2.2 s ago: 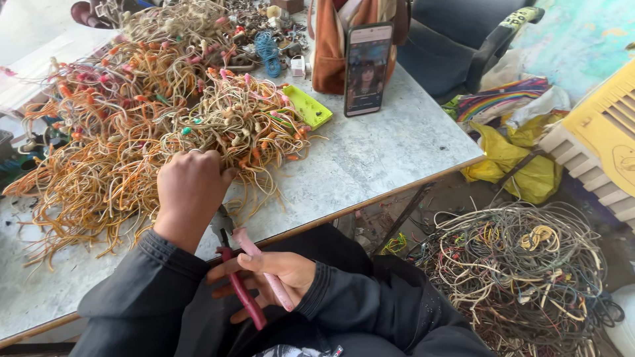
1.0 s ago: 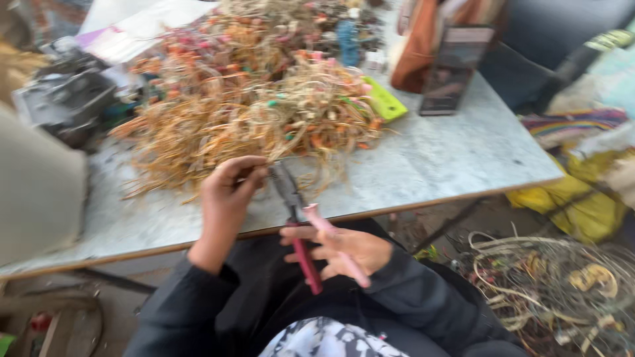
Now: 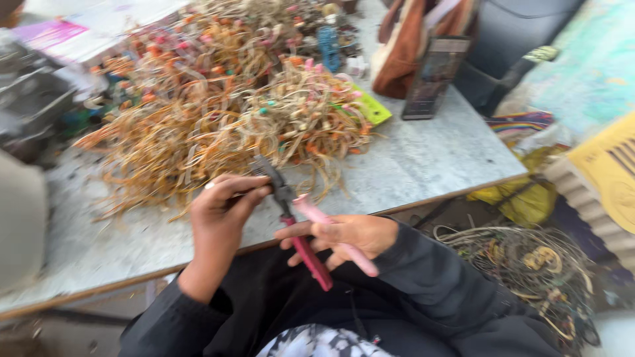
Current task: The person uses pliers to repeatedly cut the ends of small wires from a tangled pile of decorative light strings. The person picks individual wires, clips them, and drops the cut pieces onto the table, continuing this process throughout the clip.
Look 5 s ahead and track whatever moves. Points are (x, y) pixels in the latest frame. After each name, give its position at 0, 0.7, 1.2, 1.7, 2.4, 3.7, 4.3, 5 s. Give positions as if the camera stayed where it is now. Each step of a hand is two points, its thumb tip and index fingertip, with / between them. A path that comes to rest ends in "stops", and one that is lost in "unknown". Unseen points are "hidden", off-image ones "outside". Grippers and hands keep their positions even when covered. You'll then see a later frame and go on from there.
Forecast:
pliers with pink and red handles: (293, 211) (296, 209) (287, 232) (294, 235) (295, 229) (306, 220) (308, 224) (307, 227)
short yellow wire with orange tip: hidden hidden hidden hidden (324, 155) (275, 183) (285, 196) (286, 198)
left hand: (264, 191)/(262, 180) (257, 185)/(255, 178) (118, 180)/(115, 169) unknown
right hand: (320, 229)/(281, 237) (302, 246)/(285, 251) (313, 265)/(278, 259) (321, 267)/(288, 272) (315, 257)/(279, 259) (326, 246)/(291, 246) (332, 246)/(295, 241) (330, 256)/(297, 249)

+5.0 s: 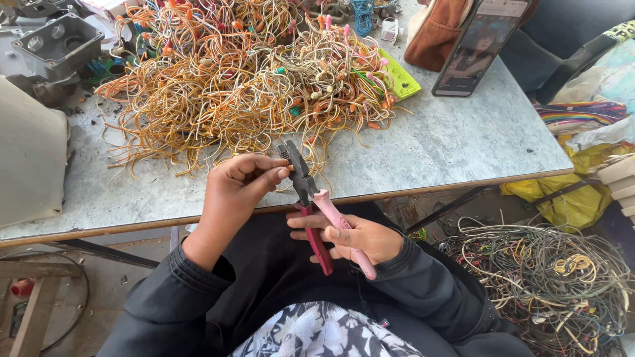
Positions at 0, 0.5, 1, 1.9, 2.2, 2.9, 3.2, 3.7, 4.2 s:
pliers with pink and red handles: (311, 199) (313, 199) (312, 199) (307, 196) (306, 198) (303, 194) (299, 196) (300, 195) (295, 198)
left hand: (283, 172)/(285, 164) (288, 170)/(284, 163) (286, 169)/(283, 162) (202, 147)/(215, 114) (318, 137)/(318, 141) (301, 125)/(302, 125) (297, 123)/(306, 126) (294, 124)/(294, 127) (286, 111)/(284, 101)
right hand: (328, 232)/(299, 220) (322, 231)/(294, 229) (320, 224)/(303, 237) (316, 225)/(287, 227) (311, 218)/(280, 229) (309, 220)/(278, 228) (304, 230)/(276, 230) (306, 224)/(276, 227) (307, 232)/(277, 222)

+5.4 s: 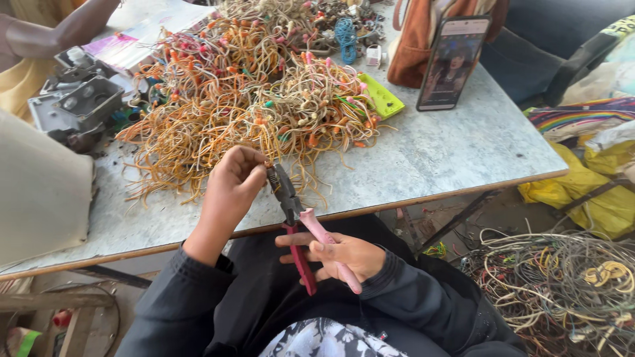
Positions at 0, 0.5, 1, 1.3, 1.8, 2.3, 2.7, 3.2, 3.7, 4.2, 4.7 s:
pliers with pink and red handles: (298, 218) (301, 220) (300, 218) (300, 218) (300, 219) (300, 218) (302, 220) (309, 210) (339, 181) (304, 216) (302, 226)
yellow wire strand with orange tips: (269, 163) (266, 170) (262, 171) (262, 172) (258, 176) (260, 175) (275, 185) (259, 173) (246, 177) (249, 167) (268, 176)
left hand: (265, 166)/(265, 160) (271, 189)/(274, 179) (273, 195)/(272, 182) (274, 196)/(275, 183) (275, 193)/(270, 188) (266, 189)/(264, 180) (272, 192)/(268, 182) (246, 174)/(242, 169) (230, 171)/(228, 163) (245, 177)/(244, 162) (263, 186)/(263, 177)
right hand: (316, 245)/(286, 239) (318, 241)/(294, 227) (318, 238)/(291, 229) (315, 239)/(291, 234) (315, 238)/(290, 235) (314, 237)/(288, 241) (313, 241)/(290, 244) (326, 227)/(296, 229) (362, 198)/(320, 198) (333, 240)/(294, 236) (322, 248)/(294, 238)

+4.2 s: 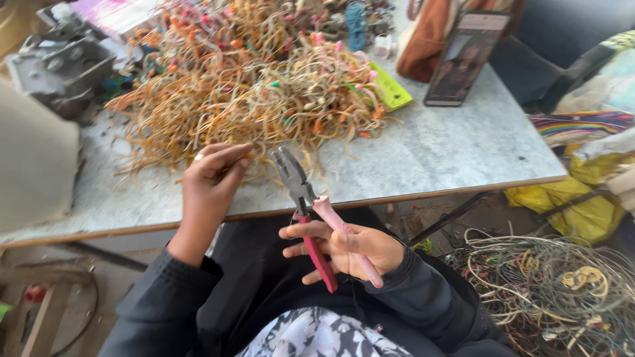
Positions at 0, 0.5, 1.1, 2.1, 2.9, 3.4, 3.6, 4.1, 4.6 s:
pliers with pink and red handles: (310, 206) (303, 216) (305, 215) (304, 214) (302, 214) (303, 213) (303, 212) (310, 206) (354, 161)
yellow wire strand with orange tips: (253, 151) (272, 162) (277, 175) (279, 176) (279, 179) (280, 181) (278, 181) hidden hidden
left hand: (248, 161)/(248, 145) (266, 172)/(267, 162) (274, 184)/(276, 177) (277, 186)/(278, 175) (281, 193)/(279, 182) (281, 189)/(278, 180) (279, 187)/(277, 178) (145, 160)/(140, 147) (156, 224)/(151, 205)
right hand: (340, 233)/(295, 226) (324, 240)/(292, 228) (324, 240)/(300, 220) (332, 228)/(302, 209) (325, 229)/(295, 221) (313, 240)/(291, 242) (312, 238)/(293, 246) (344, 213)/(301, 218) (398, 177)/(348, 178)

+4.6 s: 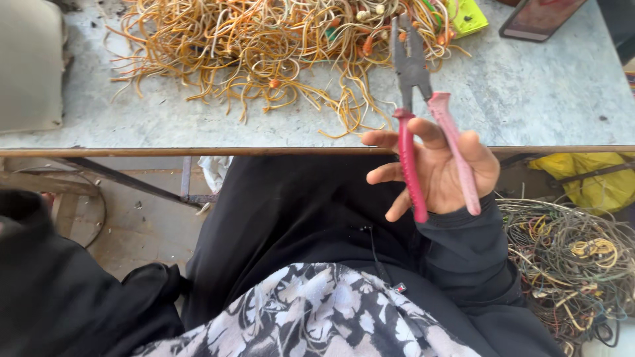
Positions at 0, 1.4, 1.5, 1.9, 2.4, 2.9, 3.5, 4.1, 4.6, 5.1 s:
pliers with pink and red handles: (420, 104) (429, 131) (406, 141) (338, 151) (325, 141) (322, 134) (320, 136) (321, 129) (314, 111) (312, 119)
thin yellow wire with orange bulb: (298, 89) (311, 100) (306, 97) (304, 81) (288, 68) (280, 57) (289, 75) (292, 80) (282, 55) (276, 54)
left hand: (160, 151)/(152, 127) (284, 99)/(289, 81) (280, 92)/(284, 78) (280, 82)/(281, 64) (269, 72)/(269, 55) (276, 77)/(274, 62) (284, 82)/(282, 67) (286, 84)/(287, 70) (275, 68)/(273, 47) (267, 67)/(267, 48)
right hand: (473, 132)/(410, 127) (470, 175)/(395, 171) (445, 181)/(376, 176) (374, 178)/(311, 177) (367, 168)/(302, 173) (352, 169)/(300, 162) (349, 170)/(309, 148) (339, 168)/(303, 145) (315, 155)/(292, 154) (323, 151)/(304, 162)

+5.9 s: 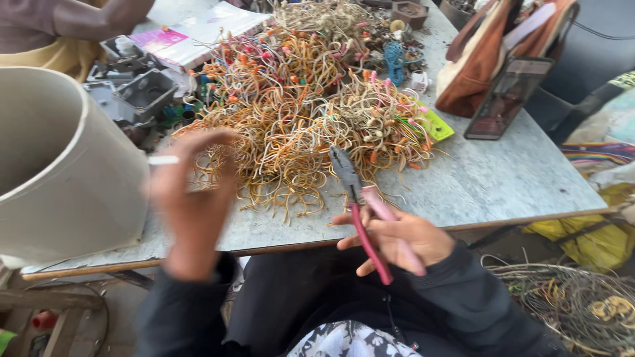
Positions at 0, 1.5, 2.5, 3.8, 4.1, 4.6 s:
pliers with pink and red handles: (360, 197) (459, 157) (432, 164) (450, 123) stops
tangled bunch of yellow-orange wires: (253, 164) (249, 144) (264, 166) (246, 150) (243, 149) (245, 159)
left hand: (226, 155)/(223, 141) (276, 165)/(277, 161) (292, 129)/(288, 105) (232, 115)/(242, 83) (297, 139)/(291, 117) (289, 129)/(282, 111)
right hand: (372, 220)/(352, 210) (436, 198)/(417, 191) (440, 197)/(442, 162) (364, 115)/(350, 80) (304, 222)/(285, 209) (294, 230)/(280, 231)

